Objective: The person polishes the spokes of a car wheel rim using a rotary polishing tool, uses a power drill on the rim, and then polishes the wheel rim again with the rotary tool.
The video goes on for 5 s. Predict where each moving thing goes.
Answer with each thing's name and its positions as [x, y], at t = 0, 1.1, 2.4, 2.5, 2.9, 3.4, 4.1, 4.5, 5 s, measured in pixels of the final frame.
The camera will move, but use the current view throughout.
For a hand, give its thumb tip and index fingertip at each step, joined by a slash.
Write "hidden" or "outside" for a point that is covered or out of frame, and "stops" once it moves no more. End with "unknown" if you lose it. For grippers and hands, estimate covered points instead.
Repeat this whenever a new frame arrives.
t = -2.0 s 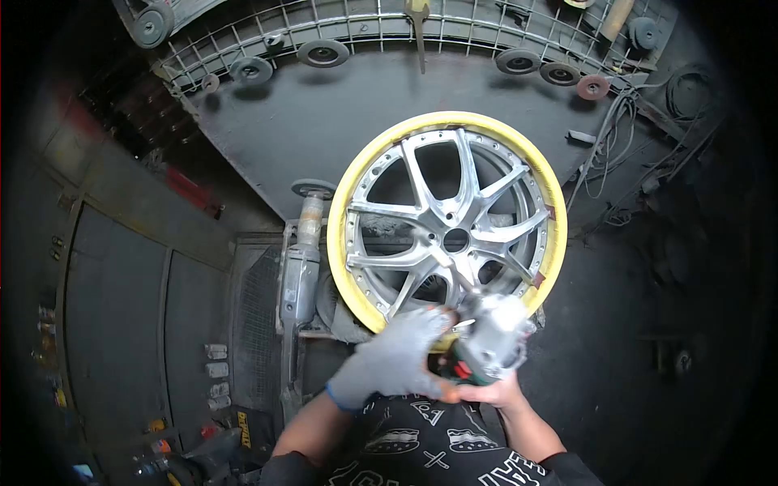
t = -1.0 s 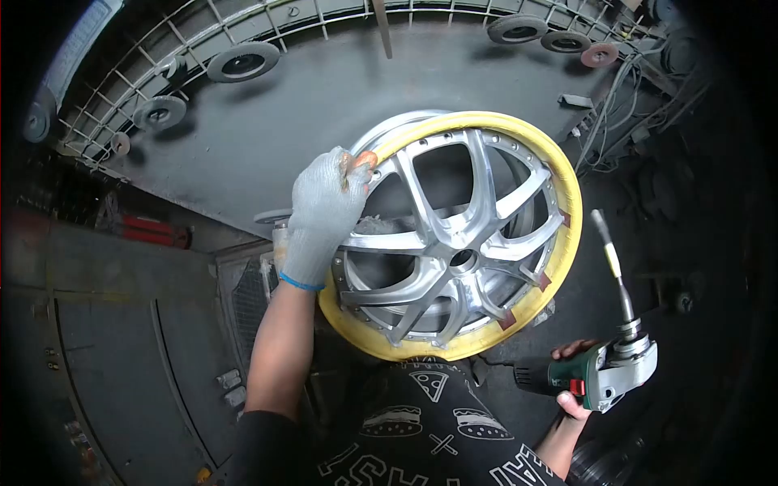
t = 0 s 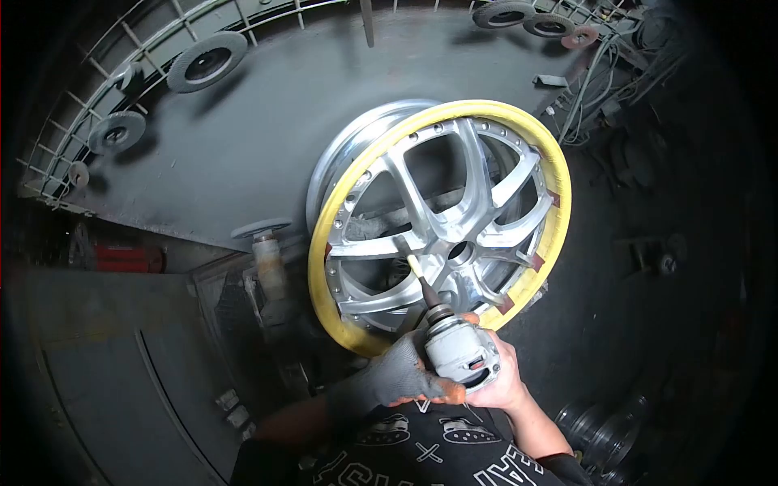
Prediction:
green and silver rotary polishing tool: [457, 346] [445, 328] [341, 347] [338, 347] [341, 353] [337, 355] [336, 349] stops
left hand: [459, 383]/[473, 324] [458, 365]/[461, 309] [341, 377]/[359, 331] stops
right hand: [443, 386]/[461, 332] [429, 376]/[450, 317] [363, 399]/[388, 334] [358, 399]/[384, 335] [364, 403]/[390, 341] [358, 405]/[383, 345] [360, 401]/[378, 337] [365, 401]/[385, 338] [366, 398]/[385, 340]

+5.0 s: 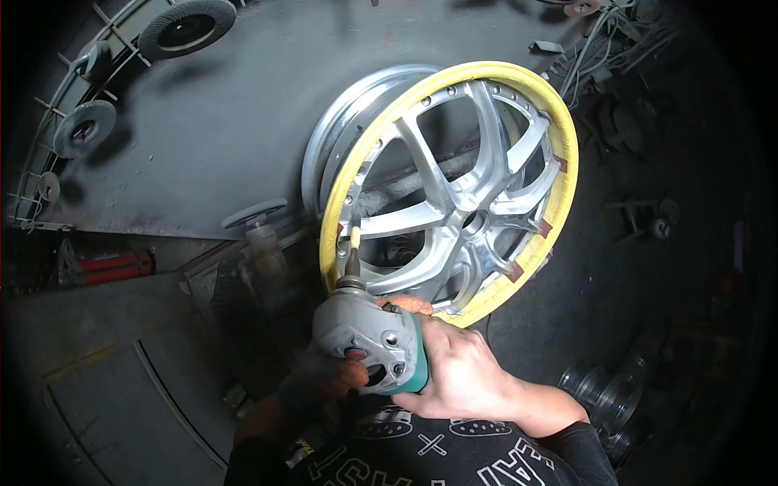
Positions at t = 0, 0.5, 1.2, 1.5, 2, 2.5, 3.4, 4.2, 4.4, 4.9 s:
green and silver rotary polishing tool: [366, 337] [362, 329] [406, 338] [459, 323] [484, 306] [464, 311] [451, 317] [484, 303] [472, 303] [502, 285]
left hand: [369, 371]/[377, 319] [374, 366]/[383, 311] [404, 376]/[409, 320] [480, 361]/[478, 296] [501, 338]/[498, 310] [487, 343]/[482, 291] [480, 353]/[469, 293] [503, 340]/[493, 285] [505, 334]/[491, 292] [537, 317]/[522, 287]
right hand: [402, 390]/[418, 325] [400, 387]/[418, 324] [432, 391]/[449, 329] [459, 387]/[472, 309] [531, 339]/[487, 287] [531, 342]/[476, 293] [515, 340]/[462, 296] [543, 314]/[483, 285] [537, 314]/[476, 288] [555, 296]/[498, 279]

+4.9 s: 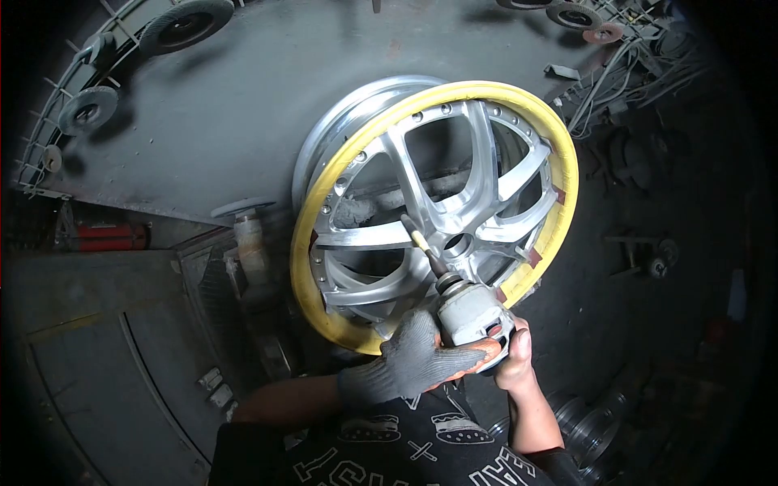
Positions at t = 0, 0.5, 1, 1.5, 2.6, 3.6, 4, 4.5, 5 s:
green and silver rotary polishing tool: [470, 316] [449, 334] [441, 343] [474, 338] [441, 358] [460, 353] [436, 363] [438, 359] [455, 356]
left hand: [498, 356]/[490, 322] [474, 369]/[467, 327] [463, 381]/[460, 342] [488, 376]/[485, 333] [462, 401]/[459, 335] [467, 392]/[473, 338] [447, 399]/[450, 356] [445, 394]/[447, 358] [459, 395]/[468, 356]
right hand: [523, 336]/[471, 308] [507, 360]/[457, 316] [500, 369]/[451, 324] [526, 360]/[475, 320] [497, 393]/[449, 333] [498, 390]/[471, 327] [467, 403]/[449, 334] [466, 399]/[452, 331] [488, 394]/[468, 332]

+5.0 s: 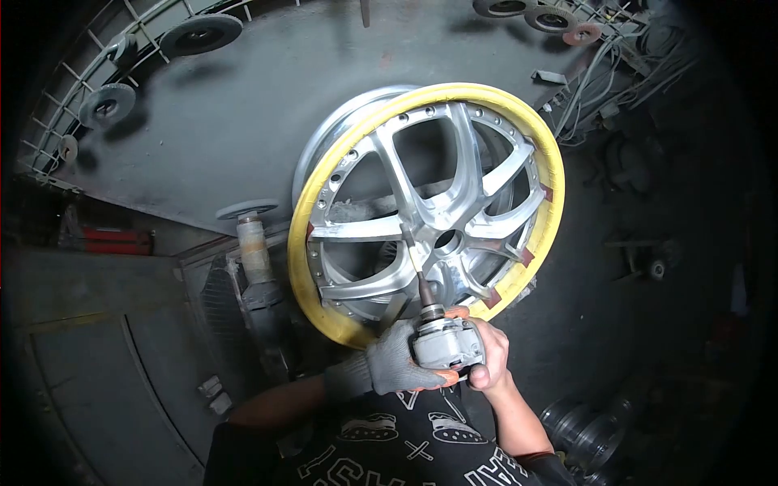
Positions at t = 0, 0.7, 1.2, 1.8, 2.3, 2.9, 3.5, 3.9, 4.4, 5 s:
green and silver rotary polishing tool: [445, 343] [441, 341] [383, 339] [452, 329] [406, 339] [417, 336] [403, 343] [454, 330] [429, 336] [344, 356]
left hand: [450, 381]/[459, 344] [449, 379]/[448, 362] [395, 381]/[404, 333] [461, 354]/[466, 334] [425, 375]/[421, 317] [430, 370]/[429, 329] [406, 384]/[414, 320] [459, 342]/[453, 325] [421, 352]/[422, 325] [326, 363]/[335, 351]
right hand: [478, 377]/[459, 321] [472, 372]/[459, 323] [401, 372]/[419, 331] [439, 378]/[458, 314] [406, 391]/[423, 331] [416, 385]/[429, 321] [415, 385]/[426, 319] [461, 367]/[470, 303] [443, 377]/[449, 312] [375, 399]/[376, 333]

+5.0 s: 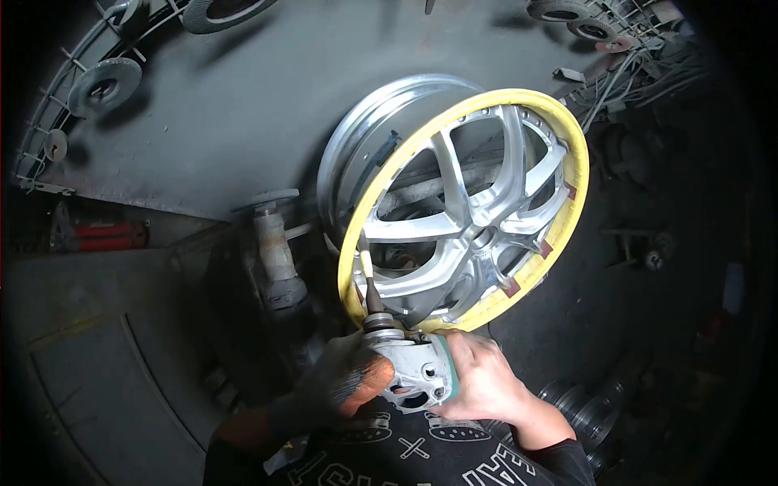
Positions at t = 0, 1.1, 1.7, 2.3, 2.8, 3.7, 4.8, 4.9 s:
green and silver rotary polishing tool: [407, 362] [447, 349] [441, 347] [415, 351] [414, 354] [403, 349] [463, 347] [484, 347]
left hand: [393, 373]/[396, 357] [443, 354]/[441, 339] [425, 343]/[430, 337] [390, 346]/[408, 338] [387, 376]/[394, 351] [374, 345]/[398, 330] [437, 353]/[440, 333] [477, 348]/[477, 330]
right hand: [436, 399]/[438, 337] [460, 390]/[467, 323] [457, 384]/[466, 325] [447, 386]/[451, 326] [447, 384]/[452, 324] [441, 377]/[445, 328] [487, 376]/[495, 321] [494, 370]/[503, 314]

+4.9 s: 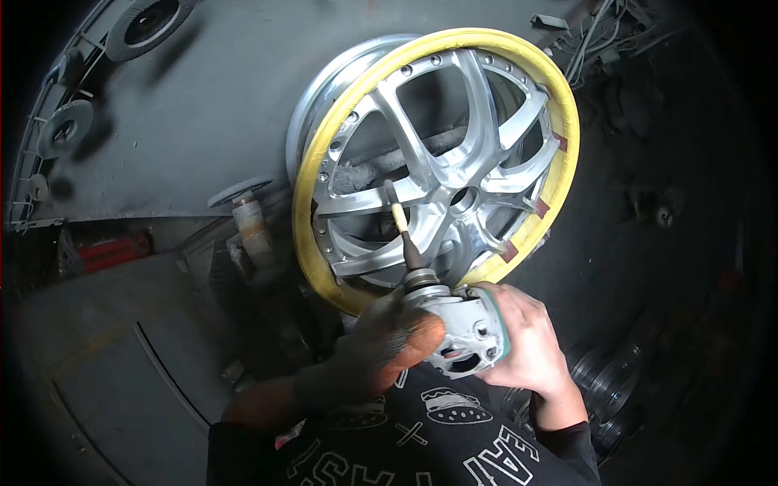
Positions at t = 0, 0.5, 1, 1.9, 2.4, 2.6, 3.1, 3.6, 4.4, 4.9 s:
green and silver rotary polishing tool: [455, 326] [477, 309] [398, 336] [485, 311] [434, 337] [390, 341] [468, 323] [459, 323] [488, 308] [457, 315]
left hand: [441, 328]/[446, 307] [470, 307]/[471, 299] [377, 337]/[390, 322] [480, 321]/[480, 304] [416, 357]/[423, 315] [375, 360]/[387, 313] [445, 335]/[454, 304] [447, 329]/[447, 308] [475, 319]/[475, 293] [448, 322]/[446, 290]
right hand: [473, 350]/[476, 287] [484, 345]/[488, 282] [428, 366]/[428, 308] [502, 336]/[497, 279] [462, 360]/[456, 305] [430, 365]/[417, 309] [492, 340]/[489, 290] [481, 335]/[480, 293] [507, 311]/[507, 275] [478, 316]/[475, 281]

